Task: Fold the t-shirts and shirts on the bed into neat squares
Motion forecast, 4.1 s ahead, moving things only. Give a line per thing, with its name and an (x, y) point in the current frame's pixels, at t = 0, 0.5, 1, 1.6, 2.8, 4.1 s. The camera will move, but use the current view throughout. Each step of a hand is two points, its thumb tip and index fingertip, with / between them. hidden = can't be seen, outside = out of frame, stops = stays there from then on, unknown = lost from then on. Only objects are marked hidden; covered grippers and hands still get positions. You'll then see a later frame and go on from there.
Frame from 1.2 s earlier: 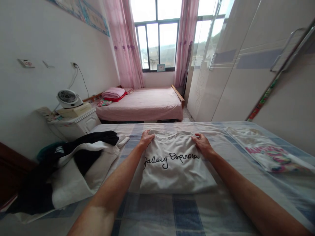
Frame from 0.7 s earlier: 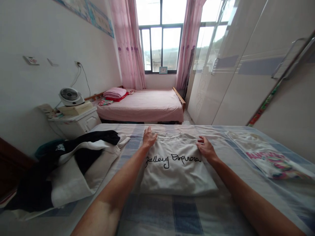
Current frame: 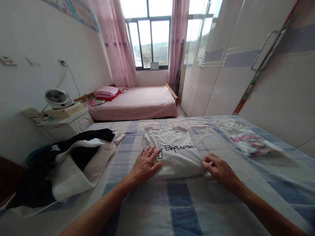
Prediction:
left hand: (161, 162)/(160, 150) (173, 174)/(175, 157) (174, 175)/(176, 159) (174, 175)/(176, 159) (173, 166)/(173, 153) (168, 187)/(177, 165)
right hand: (203, 163)/(205, 169) (176, 149)/(174, 140) (160, 141)/(156, 138) (150, 128)/(147, 127) (188, 157)/(184, 148) (183, 138)/(183, 133)

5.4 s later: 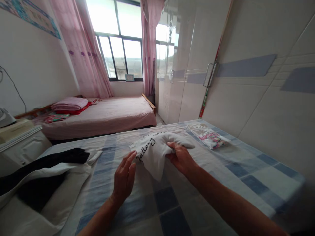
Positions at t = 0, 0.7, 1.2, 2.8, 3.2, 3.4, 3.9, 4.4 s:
white t-shirt with black script lettering: (158, 149) (207, 109) (207, 134) hidden hidden (209, 139) stops
black polo shirt with white collar: (37, 178) (37, 178) (37, 178) (37, 178) (37, 178) (37, 178) (3, 208) (10, 208)
left hand: (134, 165)/(138, 155) (139, 167)/(141, 163) (139, 167)/(140, 163) (138, 157)/(137, 150) (123, 176)/(123, 165) (123, 176)/(123, 165) (40, 185)/(34, 169) (17, 186)/(22, 180)
right hand: (167, 143)/(167, 142) (220, 106)/(216, 107) (219, 137)/(223, 132) (157, 134)/(159, 130) unknown

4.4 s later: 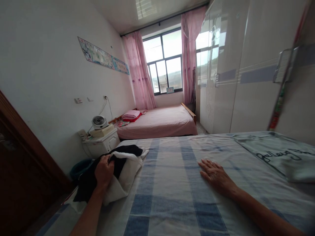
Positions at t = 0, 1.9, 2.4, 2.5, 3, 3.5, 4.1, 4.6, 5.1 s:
black polo shirt with white collar: (108, 170) (185, 166) (178, 164) (180, 165) (187, 168) (194, 183) (192, 179) stops
left hand: (112, 159)/(113, 157) (151, 142)/(153, 146) (140, 136)/(143, 137) (139, 135)/(142, 136) (135, 128)/(137, 128) (164, 183)/(165, 174) (152, 169)/(155, 169) (157, 173)/(158, 172) (148, 170)/(146, 163)
right hand: (202, 172)/(199, 164) (215, 158)/(206, 149) (228, 148)/(219, 147) (225, 151)/(220, 143) (242, 134)/(242, 126) (234, 166)/(231, 161) (235, 171)/(231, 163) (235, 170)/(232, 157) (229, 171)/(220, 155)

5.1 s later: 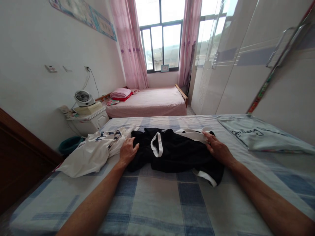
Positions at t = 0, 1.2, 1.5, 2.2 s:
black polo shirt with white collar: (176, 151) (177, 105) (174, 133) (171, 134)
left hand: (137, 143)/(135, 138) (123, 93)/(124, 93) (128, 128)/(127, 130) (139, 138)/(144, 138)
right hand: (207, 144)/(203, 131) (246, 90)/(247, 85) (241, 132)/(239, 130) (214, 142)/(210, 140)

